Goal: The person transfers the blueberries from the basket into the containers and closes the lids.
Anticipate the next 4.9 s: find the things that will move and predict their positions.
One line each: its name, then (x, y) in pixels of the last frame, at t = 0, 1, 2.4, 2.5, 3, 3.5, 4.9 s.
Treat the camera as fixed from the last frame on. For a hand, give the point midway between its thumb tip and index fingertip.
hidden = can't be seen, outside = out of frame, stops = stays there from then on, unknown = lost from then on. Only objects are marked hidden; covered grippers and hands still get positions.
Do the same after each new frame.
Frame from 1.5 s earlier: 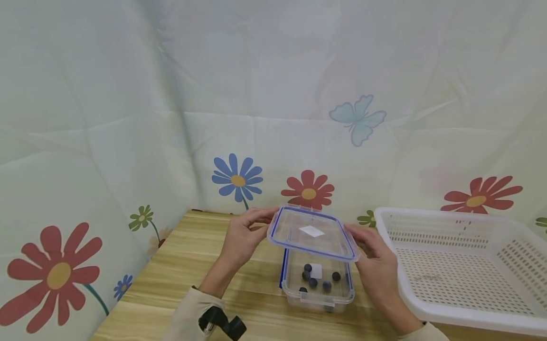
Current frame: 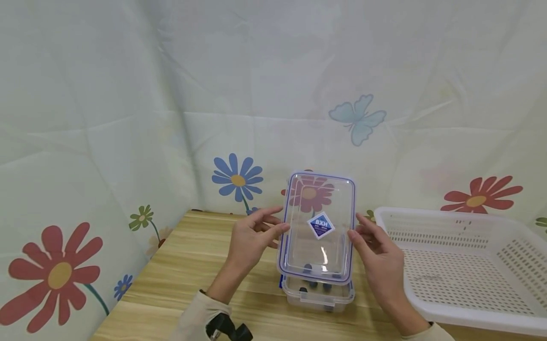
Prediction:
clear plastic lid with blue rim: (319, 226) (319, 241) (316, 248) stops
left hand: (280, 216) (284, 231) (283, 239) (283, 240) (283, 241) stops
right hand: (347, 222) (339, 233) (336, 240) (336, 240) (335, 243) (334, 244) (332, 247)

